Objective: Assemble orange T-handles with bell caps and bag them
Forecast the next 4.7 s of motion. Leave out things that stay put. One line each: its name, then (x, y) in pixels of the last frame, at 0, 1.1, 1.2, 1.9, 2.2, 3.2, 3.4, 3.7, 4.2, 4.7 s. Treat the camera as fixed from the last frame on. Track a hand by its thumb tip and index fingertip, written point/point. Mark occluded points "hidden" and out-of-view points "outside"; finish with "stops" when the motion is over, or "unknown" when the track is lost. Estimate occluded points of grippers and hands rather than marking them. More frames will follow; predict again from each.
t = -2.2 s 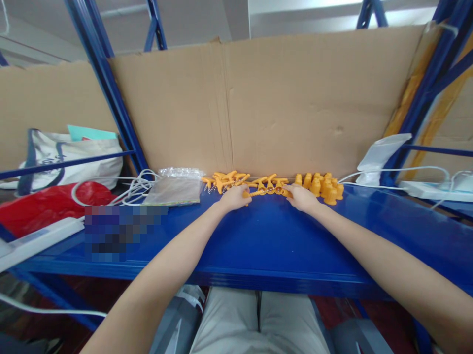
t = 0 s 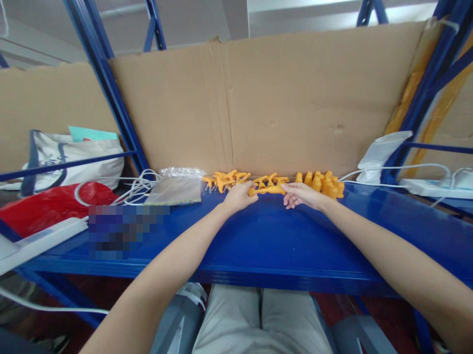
orange T-handle corkscrew: (256, 192) (257, 191) (257, 191) (257, 192) (257, 192) (271, 174) hidden hidden hidden hidden
orange bell cap: (276, 190) (277, 190) (277, 190) (277, 190) (276, 190) (280, 178) hidden hidden hidden hidden
right hand: (277, 185)/(282, 193) (277, 183)/(281, 194) (277, 183)/(280, 191) (277, 186)/(278, 191) (278, 190)/(278, 190) (277, 182)/(273, 174) (276, 188)/(269, 178) stops

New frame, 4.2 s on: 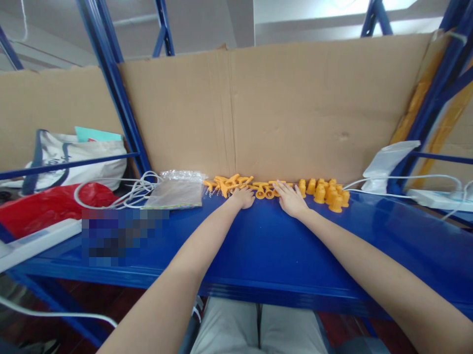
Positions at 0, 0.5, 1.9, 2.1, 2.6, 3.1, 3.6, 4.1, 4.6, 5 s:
orange T-handle corkscrew: hidden hidden hidden hidden hidden hidden hidden (275, 181) (281, 178) (289, 196)
orange bell cap: hidden hidden hidden hidden hidden hidden hidden hidden (300, 179) (304, 189)
clear plastic bag with printed header: (176, 191) (176, 191) (185, 174) (213, 156) (252, 192) (253, 193) (253, 195) (255, 199) (258, 204) (260, 204)
left hand: (255, 196)/(257, 195) (253, 194)/(258, 191) (205, 181)/(197, 169) (219, 173)/(222, 156) (252, 202)/(263, 198) (255, 212)/(258, 201) (260, 209)/(257, 200) (253, 206)/(244, 195) (254, 211)/(246, 197) (255, 212)/(247, 198)
right hand: (282, 197)/(272, 184) (281, 198)/(272, 184) (281, 198)/(274, 190) (281, 197)/(274, 190) (276, 197)/(274, 189) (276, 196)/(274, 192) (274, 196)/(274, 191) (282, 188)/(279, 186) (298, 174)/(299, 175) (305, 183)/(308, 182)

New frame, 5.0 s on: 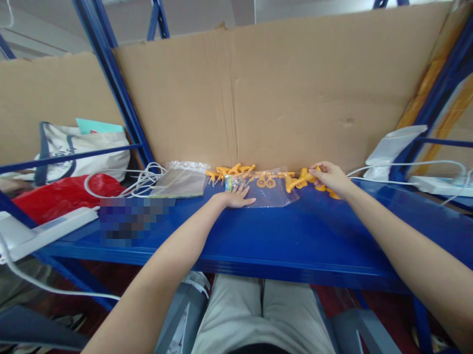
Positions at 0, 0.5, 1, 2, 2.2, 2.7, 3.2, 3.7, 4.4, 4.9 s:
orange T-handle corkscrew: (290, 185) (282, 195) (275, 195) (260, 200) (257, 199) (240, 201) (235, 201) (236, 200) (232, 202) (233, 202)
orange bell cap: (306, 178) (300, 187) (295, 188) (283, 198) (280, 198) (262, 198) (257, 197) (259, 196) (255, 200) (256, 201)
clear plastic bag with printed header: (262, 192) (259, 192) (257, 195) (258, 197) (259, 197) (254, 196) stops
left hand: (257, 200)/(249, 187) (258, 199)/(250, 186) (249, 180)/(250, 176) unknown
right hand: (306, 171)/(310, 170) (299, 182)/(301, 180) (294, 184)/(294, 183) (278, 203)/(273, 199) (276, 204)/(271, 199) (258, 203)/(255, 199) (262, 202)/(256, 196) (265, 201)/(258, 194) (259, 206)/(253, 198) (259, 206)/(258, 203)

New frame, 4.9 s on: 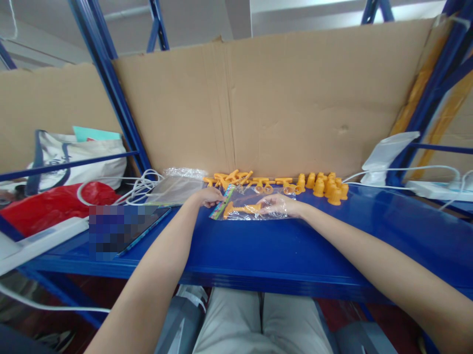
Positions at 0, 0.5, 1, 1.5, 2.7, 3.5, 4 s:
orange T-handle with bell cap: (287, 185) (287, 185) (287, 185) (287, 185) (285, 183) (290, 172) (289, 195)
left hand: (228, 202)/(219, 201) (226, 201)/(220, 200) (226, 200)/(221, 199) (217, 200)/(214, 197) (244, 190)/(240, 182) stops
right hand: (257, 213)/(256, 209) (259, 213)/(257, 210) (264, 209)/(261, 206) (265, 207)/(261, 206) (281, 190)/(282, 186) (300, 168)/(297, 168) (297, 186)/(295, 186)

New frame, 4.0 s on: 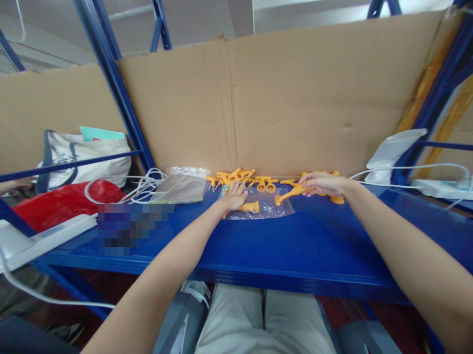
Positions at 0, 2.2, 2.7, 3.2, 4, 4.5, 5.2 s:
orange T-handle with bell cap: (291, 194) (255, 198) stops
orange T-handle with bell cap: (291, 183) (291, 183) (291, 183) (294, 183) (291, 181) (288, 182) (289, 171)
right hand: (300, 185)/(298, 184) (268, 200)/(268, 195) (282, 194)/(282, 194) (301, 182)/(296, 186) (289, 182)/(285, 181) (289, 186)/(287, 184) (291, 175)/(289, 171)

